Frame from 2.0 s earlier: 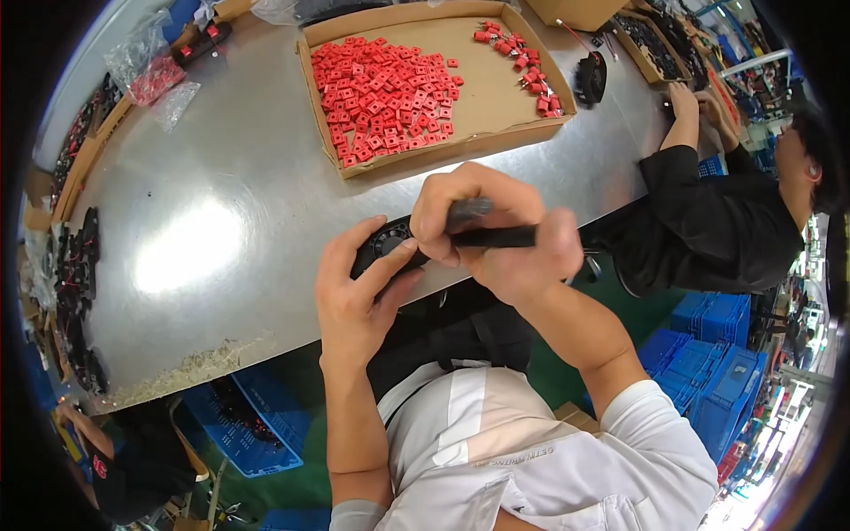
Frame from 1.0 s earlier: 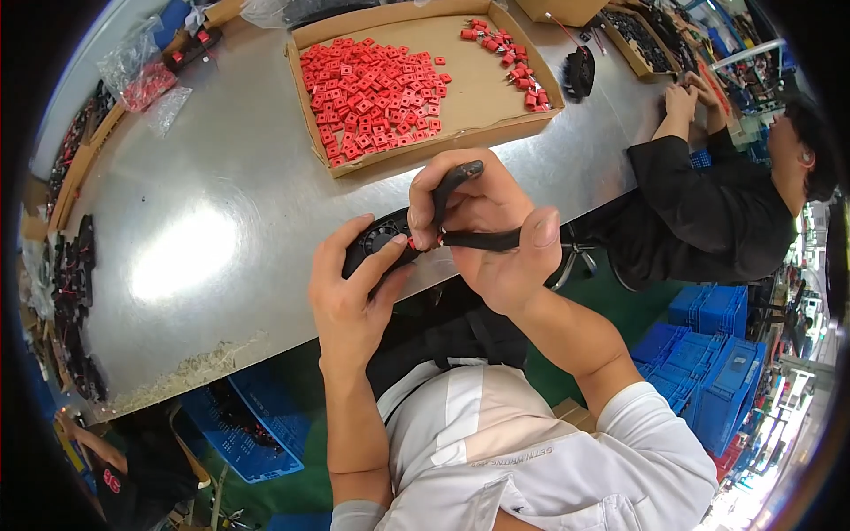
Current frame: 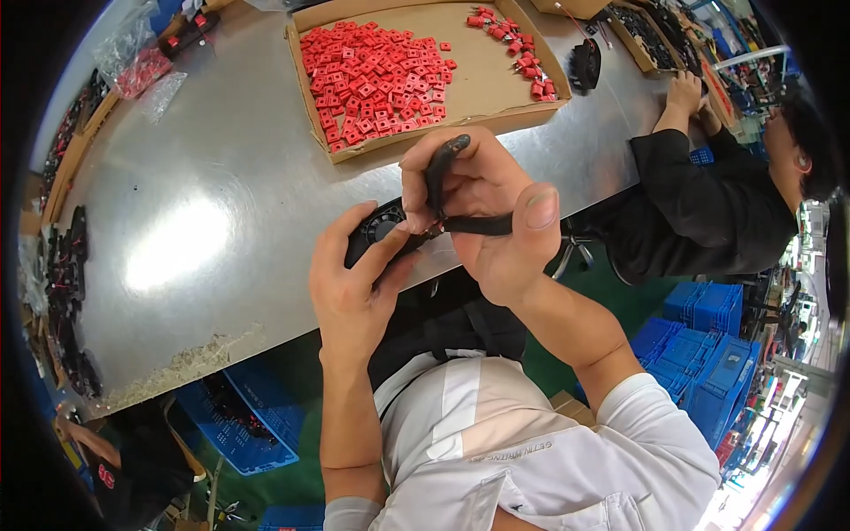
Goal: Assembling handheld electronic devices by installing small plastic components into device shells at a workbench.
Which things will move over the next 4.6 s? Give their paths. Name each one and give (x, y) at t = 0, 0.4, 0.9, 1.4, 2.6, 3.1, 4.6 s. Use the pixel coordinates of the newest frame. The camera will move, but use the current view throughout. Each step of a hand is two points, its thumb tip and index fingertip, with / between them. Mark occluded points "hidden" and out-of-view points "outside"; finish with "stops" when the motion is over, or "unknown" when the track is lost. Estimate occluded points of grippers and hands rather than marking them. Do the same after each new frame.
black-handled cutting pliers: (444, 219) (473, 216) (490, 271) (512, 191) (432, 220) (508, 212) (451, 261)
black oval device shell with fan: (384, 234) (400, 231) (394, 224) (411, 224) (390, 236) (399, 201) (397, 255)
left hand: (405, 260)/(401, 230) (406, 258)/(396, 210) (401, 256)/(422, 193) (419, 259)/(396, 193) (394, 262)/(369, 203) (414, 234)/(424, 175) (408, 276)/(385, 221)
right hand: (575, 193)/(402, 168) (614, 200)/(434, 181) (574, 342)/(436, 316) (677, 173)/(466, 136) (570, 172)/(399, 176) (609, 271)/(454, 282) (614, 295)/(382, 209)

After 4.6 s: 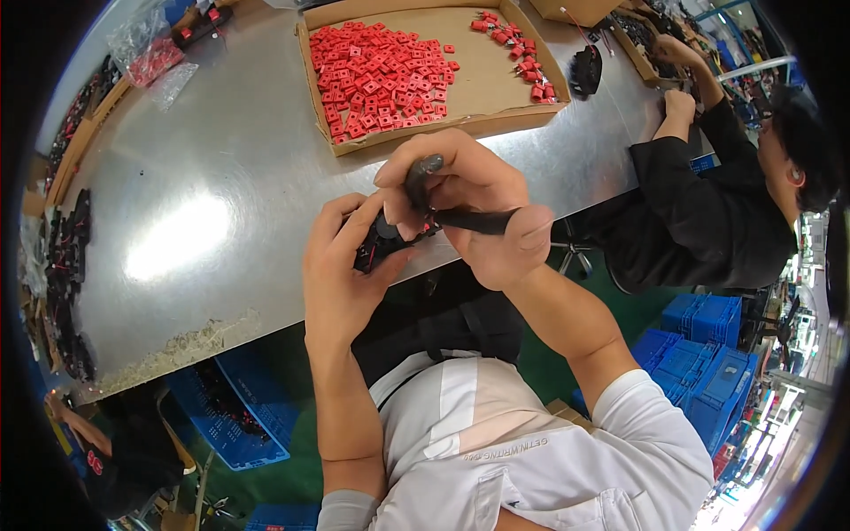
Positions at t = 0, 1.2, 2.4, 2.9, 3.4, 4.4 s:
black-handled cutting pliers: (437, 214) (403, 223) (418, 135) (426, 153) (431, 194) (431, 207)
black oval device shell with fan: (392, 235) (379, 237) (375, 194) (384, 172) (377, 230) (383, 235)
left hand: (402, 257)/(382, 200) (394, 257)/(376, 197) (379, 225)/(375, 160) (385, 216)/(396, 152) (379, 261)/(359, 198) (395, 253)/(370, 200)
right hand: (589, 231)/(378, 177) (523, 243)/(367, 190) (513, 89)/(392, 182) (516, 215)/(397, 183) (629, 158)/(422, 124) (548, 194)/(394, 166)

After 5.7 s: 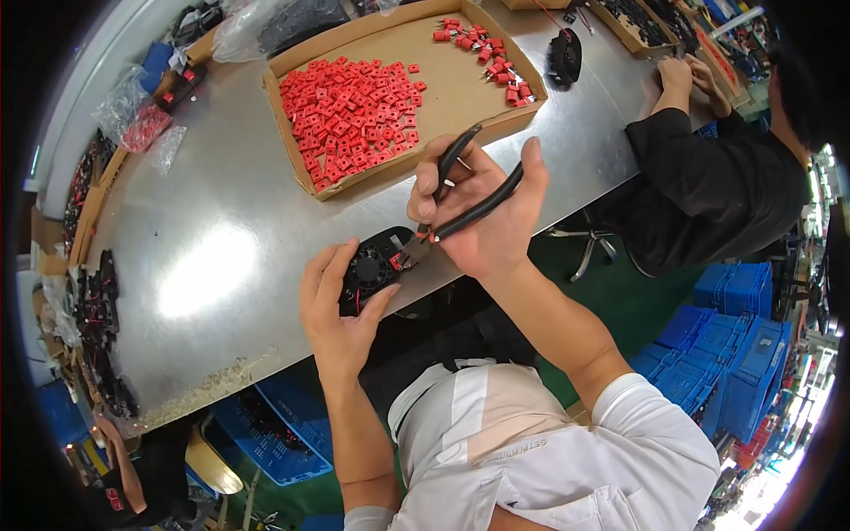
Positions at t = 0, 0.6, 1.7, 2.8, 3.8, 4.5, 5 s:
black-handled cutting pliers: (433, 226) (433, 226) (447, 222) (445, 232) (514, 195) (484, 209) (494, 173)
black oval device shell with fan: (375, 267) (373, 268) (382, 266) (382, 276) (382, 273) (382, 291) (156, 367)
left hand: (387, 289)/(351, 242) (390, 289)/(353, 246) (395, 286)/(355, 251) (404, 291)/(365, 259) (391, 295)/(356, 254) (367, 331)/(318, 279) (143, 392)/(125, 380)
right hand: (544, 139)/(434, 147) (534, 139)/(444, 151) (519, 149)/(476, 150) (526, 158)/(482, 159) (620, 127)/(551, 107) (432, 269)/(408, 212) (419, 292)/(393, 212)

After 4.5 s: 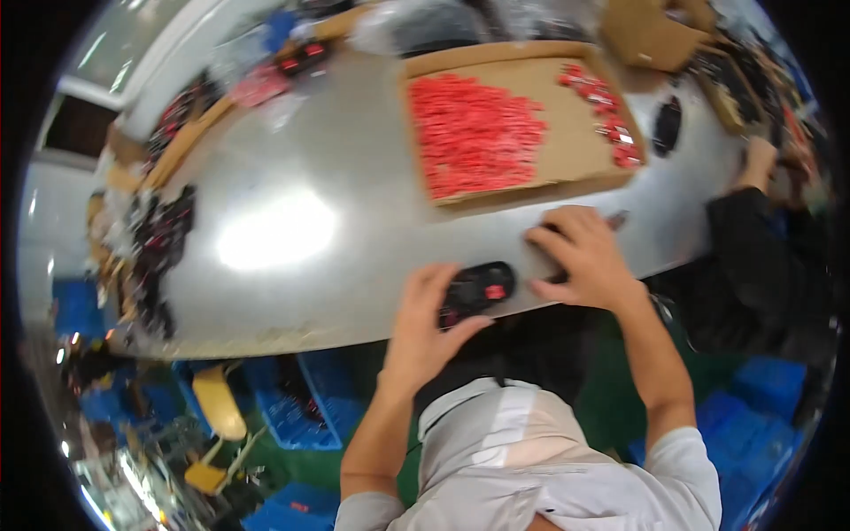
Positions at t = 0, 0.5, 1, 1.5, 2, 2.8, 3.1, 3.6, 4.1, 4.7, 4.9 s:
black-handled cutting pliers: (574, 244) (591, 216) stops
black oval device shell with fan: (475, 291) (228, 298) (213, 271) stops
black oval device shell with fan: (667, 125) (667, 125) (667, 125) (659, 81) (492, 99) (436, 281) (444, 317) (458, 286) (451, 279) (459, 270) (454, 263)
red two-pin plug: hidden hidden hidden hidden hidden hidden hidden (507, 266) (519, 307) (536, 293) hidden
left hand: (479, 317)/(456, 266) (224, 316)/(206, 301) (681, 81)/(660, 41) (755, 131)/(742, 99) (686, 135)/(643, 85) (457, 345)/(444, 269) (470, 392)/(446, 311) (503, 340)/(451, 271) (476, 325)/(468, 266) (525, 317)/(506, 275) (502, 304)/(497, 276)
right hand: (540, 283)/(537, 235) (534, 297)/(535, 234) (710, 249)/(720, 229) (713, 345)/(659, 382) (566, 408)/(513, 359) (467, 267)/(450, 244) (584, 86)/(579, 74) (504, 281)/(495, 256) (523, 316)/(515, 294) (537, 302)/(531, 283) (531, 289)/(527, 256)

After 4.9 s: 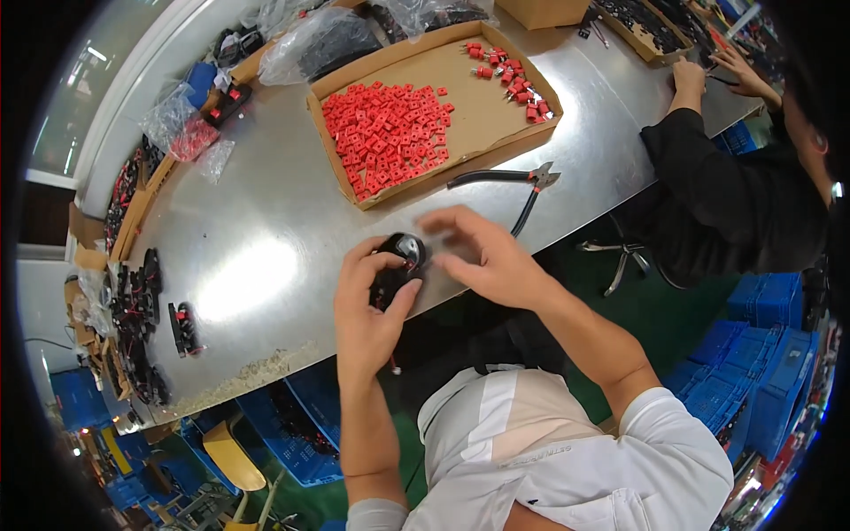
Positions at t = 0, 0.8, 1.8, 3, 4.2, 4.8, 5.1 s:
black oval device shell with fan: (396, 268) (378, 273) (394, 275) (391, 264) (388, 282) (390, 288) (382, 311)
left hand: (414, 289)/(399, 262) (461, 419)/(470, 372) (402, 300)/(385, 251) (403, 284)/(381, 241) (402, 302)/(372, 261) (410, 304)/(382, 263) (411, 302)/(386, 263)
right hand: (434, 266)/(421, 234) (412, 278)/(406, 260) (419, 274)/(414, 260) (413, 259)/(415, 252) (421, 173)/(422, 163) (421, 285)/(418, 275) (394, 310)/(369, 283)

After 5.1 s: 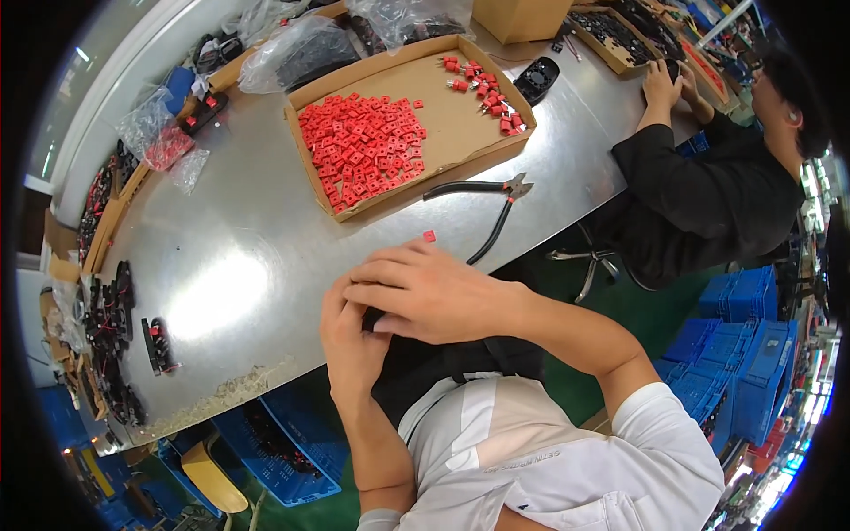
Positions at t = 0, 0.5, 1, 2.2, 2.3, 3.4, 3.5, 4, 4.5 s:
black-handled cutting pliers: (502, 196) (502, 196) (502, 196) (502, 196) (502, 196) (437, 258) (429, 257) (406, 276) (405, 282)
black oval device shell with fan: (373, 316) (394, 287) (381, 292) (387, 284) (390, 280) (387, 290) (387, 284) (377, 292) (378, 293)
small red square plastic plate: (429, 236) (429, 237) (395, 285) (403, 281) (401, 278) (400, 287) (399, 282) (391, 287) (392, 289)
right hand: (386, 314)/(360, 287) (437, 242)/(428, 234) (408, 291)/(402, 280) (431, 304)/(416, 260) (449, 293)/(431, 208) (537, 169)/(412, 211) (507, 177)/(410, 232) (400, 244)/(374, 270) (402, 263)/(372, 276)

